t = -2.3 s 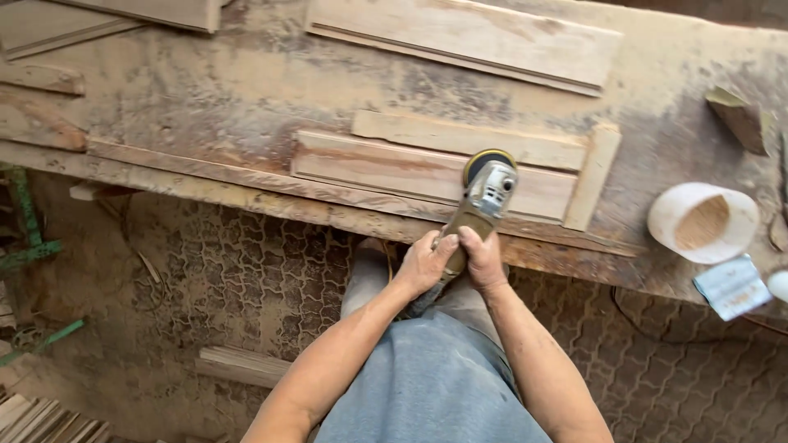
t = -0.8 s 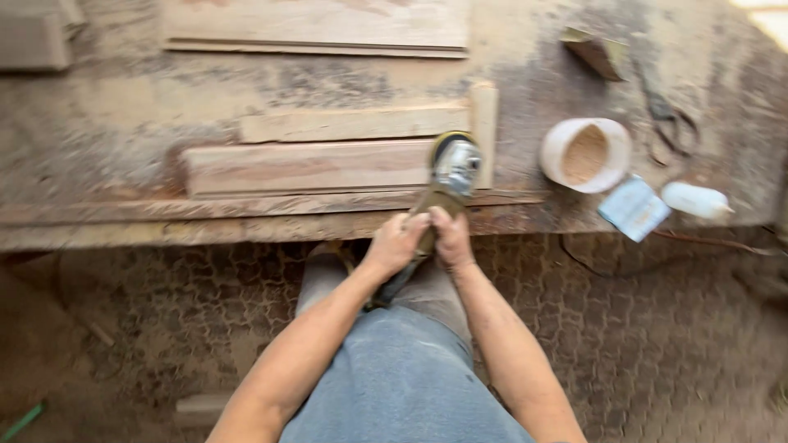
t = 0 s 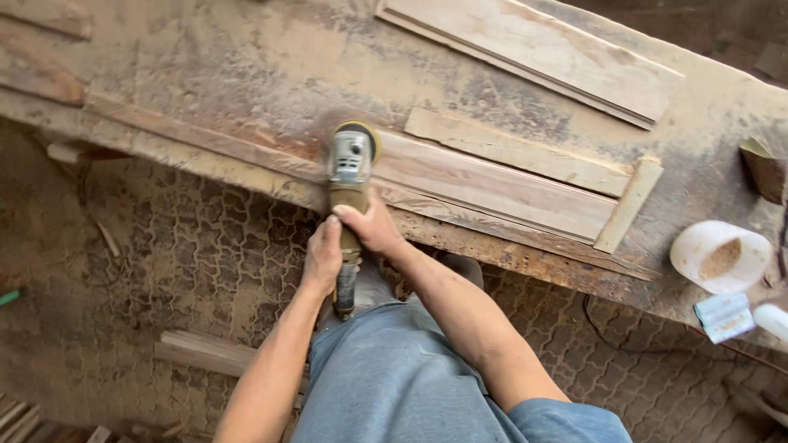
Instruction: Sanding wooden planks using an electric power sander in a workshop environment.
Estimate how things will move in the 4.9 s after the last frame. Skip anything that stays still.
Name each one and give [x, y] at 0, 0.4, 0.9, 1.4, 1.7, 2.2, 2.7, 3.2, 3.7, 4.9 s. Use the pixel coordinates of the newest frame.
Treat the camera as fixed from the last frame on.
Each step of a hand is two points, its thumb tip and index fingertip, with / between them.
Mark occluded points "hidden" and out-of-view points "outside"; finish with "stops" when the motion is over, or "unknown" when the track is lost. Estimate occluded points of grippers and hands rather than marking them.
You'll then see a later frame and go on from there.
electric disc sander: [350, 199] [421, 217] [535, 249] [435, 225] [331, 213] [438, 241] [535, 270] [398, 227] [418, 232] [410, 222]
left hand: [333, 215]/[351, 223] [410, 229]/[410, 239] [526, 257]/[497, 261] [417, 240]/[413, 247] [317, 228]/[336, 235] [421, 255]/[412, 260] [517, 277]/[492, 277] [391, 246]/[382, 252] [398, 246]/[393, 251] [394, 246]/[396, 251]
right hand: [341, 210]/[350, 188] [410, 226]/[410, 208] [536, 256]/[523, 241] [425, 234]/[425, 215] [321, 225]/[331, 207] [428, 252]/[428, 234] [530, 277]/[515, 261] [395, 241]/[399, 221] [409, 246]/[405, 232] [405, 240]/[401, 231]

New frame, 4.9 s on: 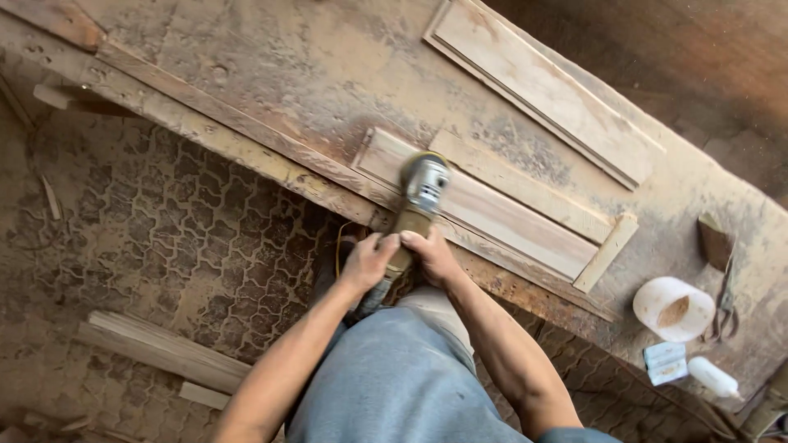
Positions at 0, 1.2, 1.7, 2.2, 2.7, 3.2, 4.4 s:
electric disc sander: [414, 221] [173, 291] [246, 218] [255, 199] [347, 200] [351, 187] [529, 248]
grooved plank with reddish grain: [478, 207] [448, 83] [435, 173] [412, 161] [449, 190] stops
left hand: [398, 241]/[394, 249] [207, 304]/[187, 274] [272, 241]/[253, 207] [281, 224]/[258, 190] [371, 226]/[342, 197] [342, 203]/[344, 209] [524, 256]/[499, 257]
right hand: [408, 237]/[402, 229] [482, 5]/[471, 10] [523, 227]/[513, 233] [418, 172]/[441, 144] [359, 222]/[362, 191] [346, 187]/[344, 180] [544, 252]/[534, 236]

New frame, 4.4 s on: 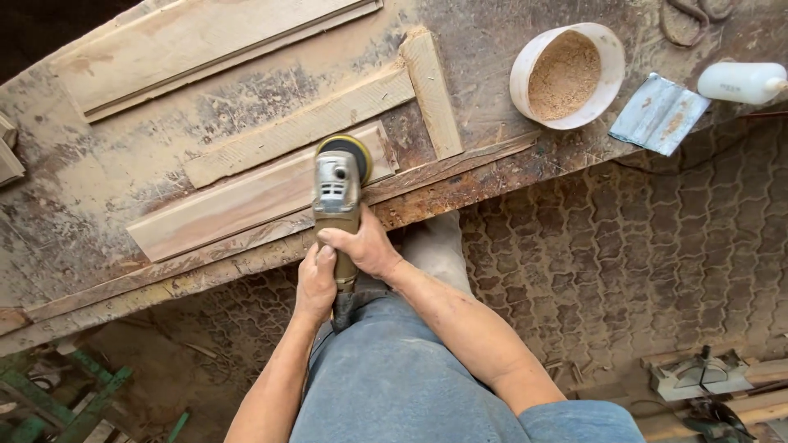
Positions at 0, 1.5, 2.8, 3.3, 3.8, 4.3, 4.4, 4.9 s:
electric disc sander: [337, 221] [346, 225] [367, 210] [215, 271] [100, 419] outside outside outside
grooved plank with reddish grain: [262, 193] [262, 193] [262, 193] [262, 193] [262, 193] [261, 206] [268, 218] [189, 143]
left hand: [328, 243]/[339, 238] [341, 251]/[348, 246] [350, 246]/[358, 235] [210, 299]/[239, 284] [121, 431]/[103, 405] outside outside outside
right hand: [325, 235]/[330, 207] [334, 238]/[338, 214] [362, 230]/[355, 221] [194, 291]/[207, 272] [127, 422]/[135, 373] [207, 244]/[208, 218] [211, 254]/[222, 237] [95, 170]/[111, 165]

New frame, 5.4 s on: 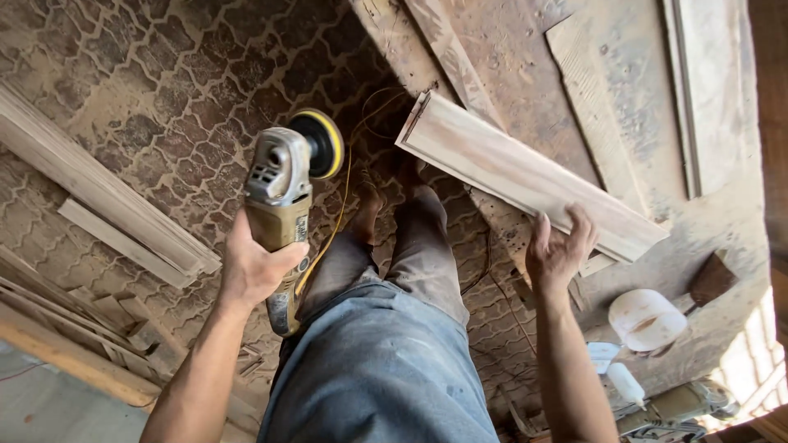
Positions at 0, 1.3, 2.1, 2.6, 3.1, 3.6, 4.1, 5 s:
electric disc sander: [281, 215] [357, 159] [365, 159] [369, 159] [378, 149] [355, 156] [360, 164] [362, 163]
grooved plank with reddish grain: [529, 178] [545, 181] [546, 181] [547, 181] [551, 182] [551, 177] [549, 173] [547, 168]
left hand: [302, 246]/[280, 209] [351, 172]/[373, 172] [359, 172]/[379, 167] [364, 171]/[382, 164] [374, 162]/[390, 158] [372, 188]/[347, 149] [376, 194]/[347, 161] [377, 192]/[348, 161]
right hand: [540, 213]/[566, 207] [517, 199]/[539, 137] [524, 198]/[541, 134] [527, 199]/[544, 134] [530, 200]/[547, 136] [528, 200]/[549, 136] [527, 195]/[548, 131] [527, 193]/[547, 127]

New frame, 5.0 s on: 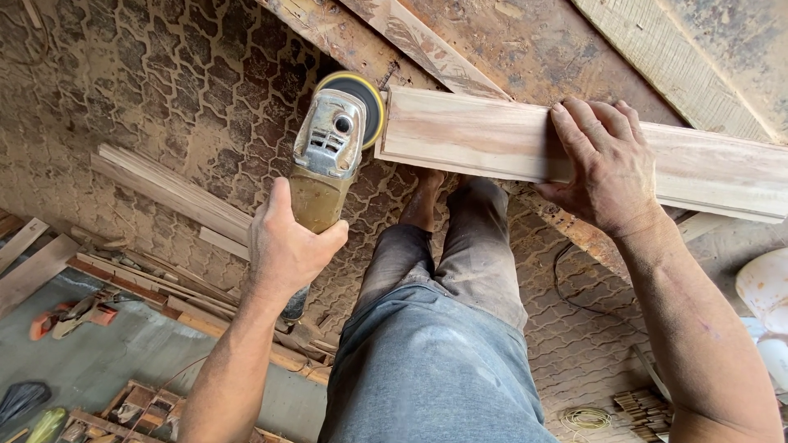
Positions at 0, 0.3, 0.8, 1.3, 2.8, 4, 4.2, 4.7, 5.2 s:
electric disc sander: [318, 194] [309, 196] [314, 197] [316, 195] [332, 224] [127, 194] [114, 152] [92, 126] [75, 106]
grooved plank with reddish grain: [579, 151] [578, 152] [578, 150] [578, 154] [588, 152] [565, 115] [553, 81] outside outside
pale grooved plank with brown patches: outside outside outside outside outside outside outside outside [727, 7]
left hand: [341, 225]/[302, 195] [332, 229]/[310, 191] [305, 219]/[337, 199] [307, 216]/[339, 195] [342, 257]/[307, 222] [127, 229]/[157, 166] [119, 179]/[155, 132] unknown
right hand: [545, 194]/[557, 106] [543, 191]/[555, 105] [548, 189]/[558, 102] [543, 193]/[556, 105] [540, 184]/[558, 108] [581, 157]/[588, 154] [558, 86]/[594, 106] outside [704, 69]/outside

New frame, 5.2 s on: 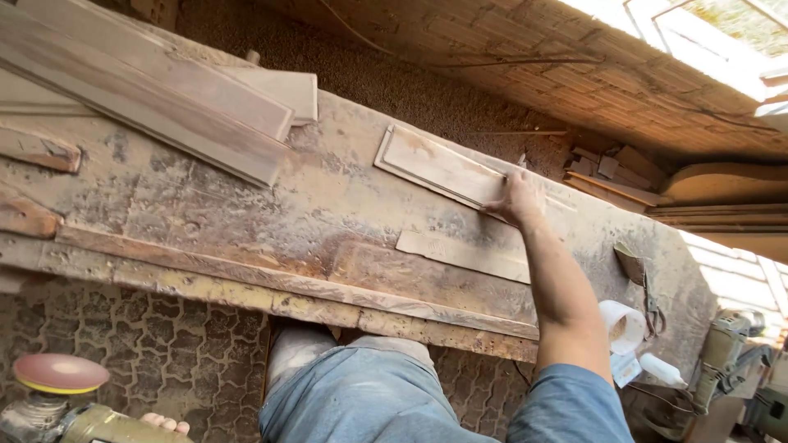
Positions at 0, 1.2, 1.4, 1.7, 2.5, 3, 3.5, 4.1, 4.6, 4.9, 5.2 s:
electric disc sander: [92, 422] [206, 387] [219, 364] [317, 335] [465, 309] [495, 304] [482, 306] [414, 305] [391, 302] [351, 293] [411, 308]
pale grooved plank with brown patches: [470, 180] [428, 241] [411, 251] stops
left hand: outside/[159, 419] [221, 409]/[223, 360] [237, 390]/[229, 346] [331, 368]/[307, 349] [457, 331]/[434, 324] [491, 320]/[466, 316] [481, 324]/[458, 323] [400, 324]/[389, 321] [377, 323]/[366, 317] [350, 317]/[347, 313] [409, 326]/[392, 321]
right hand: [481, 207]/[506, 173] [468, 259]/[456, 236] [411, 319]/[411, 294] [312, 358]/[307, 324] [469, 319]/[450, 308] [505, 312]/[486, 299] [484, 311]/[468, 303] [407, 313]/[395, 304] [382, 311]/[375, 303] [352, 304]/[349, 286] [411, 314]/[401, 300]

